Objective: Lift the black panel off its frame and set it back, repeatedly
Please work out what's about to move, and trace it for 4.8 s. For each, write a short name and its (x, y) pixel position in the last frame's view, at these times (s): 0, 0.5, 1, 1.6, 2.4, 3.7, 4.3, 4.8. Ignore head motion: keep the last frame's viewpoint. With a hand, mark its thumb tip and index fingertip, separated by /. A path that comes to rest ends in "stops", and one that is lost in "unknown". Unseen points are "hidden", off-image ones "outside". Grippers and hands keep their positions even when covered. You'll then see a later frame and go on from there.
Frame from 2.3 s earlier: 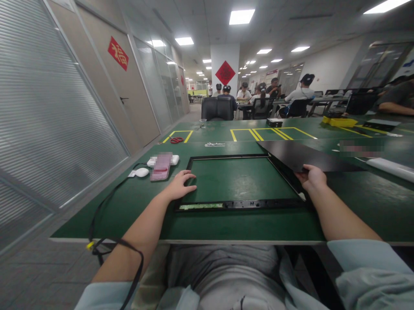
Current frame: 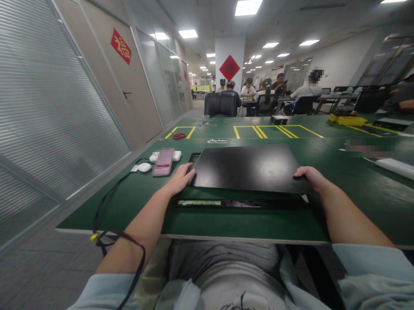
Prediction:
black flat panel: (246, 167) (242, 170) (241, 167) (240, 150) (236, 161) (238, 165) (238, 167) (238, 169)
left hand: (194, 170)/(193, 165) (197, 174)/(195, 165) (196, 170)/(193, 164) (184, 163)/(175, 152) (183, 161)/(178, 156) (188, 166)/(183, 162) (192, 169)/(186, 162) (195, 175)/(189, 164)

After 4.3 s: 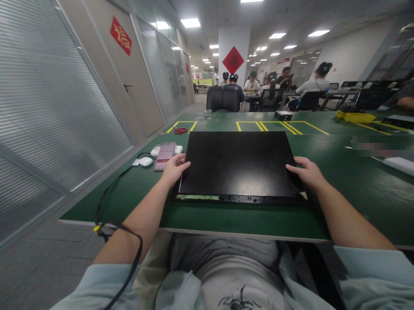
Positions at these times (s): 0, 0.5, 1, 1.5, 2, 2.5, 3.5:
left hand: (193, 164)/(187, 157) (196, 170)/(190, 159) (195, 171)/(191, 161) (196, 173)/(191, 166) (196, 174)/(191, 167) (195, 171)/(190, 165) (193, 172)/(190, 164)
right hand: (285, 166)/(287, 163) (283, 167)/(286, 166) (282, 169)/(284, 168) (281, 170)/(284, 170) (282, 168)/(285, 168) (283, 166)/(283, 165) (280, 169)/(281, 171)

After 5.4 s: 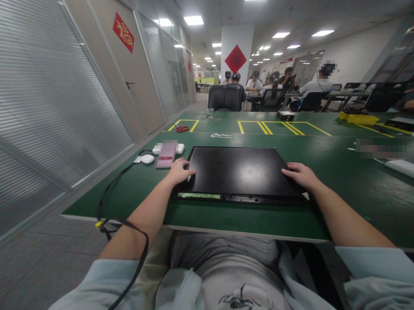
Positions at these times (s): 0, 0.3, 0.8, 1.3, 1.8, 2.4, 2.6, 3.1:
left hand: (194, 171)/(191, 165) (194, 172)/(190, 165) (193, 172)/(190, 164) (194, 172)/(190, 164) (194, 172)/(191, 163) (190, 169)/(188, 160) (187, 167)/(186, 166) (187, 166)/(189, 166)

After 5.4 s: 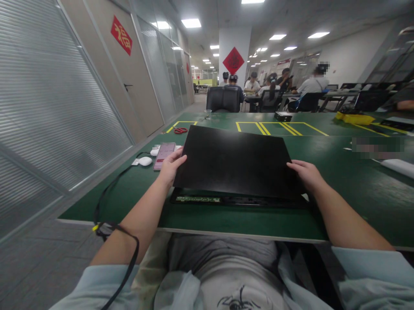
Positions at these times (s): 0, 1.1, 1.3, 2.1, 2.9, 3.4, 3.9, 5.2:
black flat panel: (237, 160) (285, 146) (312, 147) (320, 154) (312, 154) (312, 153) (308, 153) hidden
left hand: (188, 156)/(187, 150) (196, 167)/(196, 163) (197, 171)/(198, 167) (200, 176)/(201, 173) (201, 176)/(201, 174) (199, 175)/(201, 174) (198, 175)/(200, 173) (187, 159)/(184, 153)
right hand: (286, 165)/(287, 163) (328, 156)/(333, 152) (324, 158)/(338, 155) (322, 165)/(342, 164) (310, 167)/(319, 164) (309, 166)/(315, 163) (302, 164)/(305, 161) unknown

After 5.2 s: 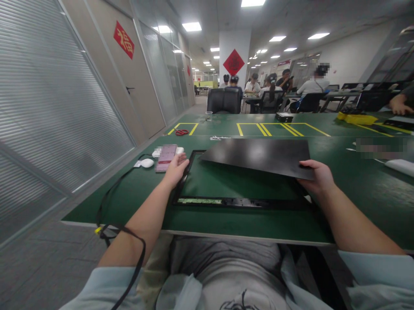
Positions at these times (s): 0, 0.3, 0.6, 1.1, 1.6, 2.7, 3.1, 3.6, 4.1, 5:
black flat panel: hidden (250, 159) (236, 162) (226, 164) (232, 168) (237, 170) stops
left hand: (189, 160)/(186, 154) (187, 160)/(189, 158) (184, 162)/(187, 157) (179, 158)/(181, 151) (189, 162)/(186, 159) (196, 166)/(188, 162) (195, 167)/(188, 164) (193, 167)/(190, 163) (193, 168)/(190, 162) (190, 167)/(194, 160)

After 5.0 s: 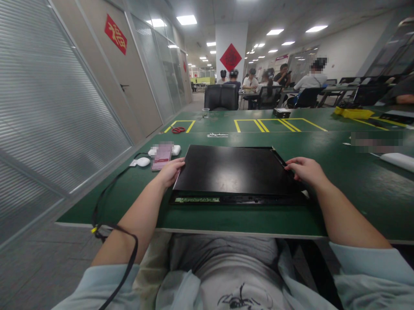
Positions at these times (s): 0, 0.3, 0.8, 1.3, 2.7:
left hand: (187, 165)/(191, 157) (189, 165)/(190, 159) (192, 166)/(188, 162) (195, 173)/(189, 169) (192, 171)/(189, 162)

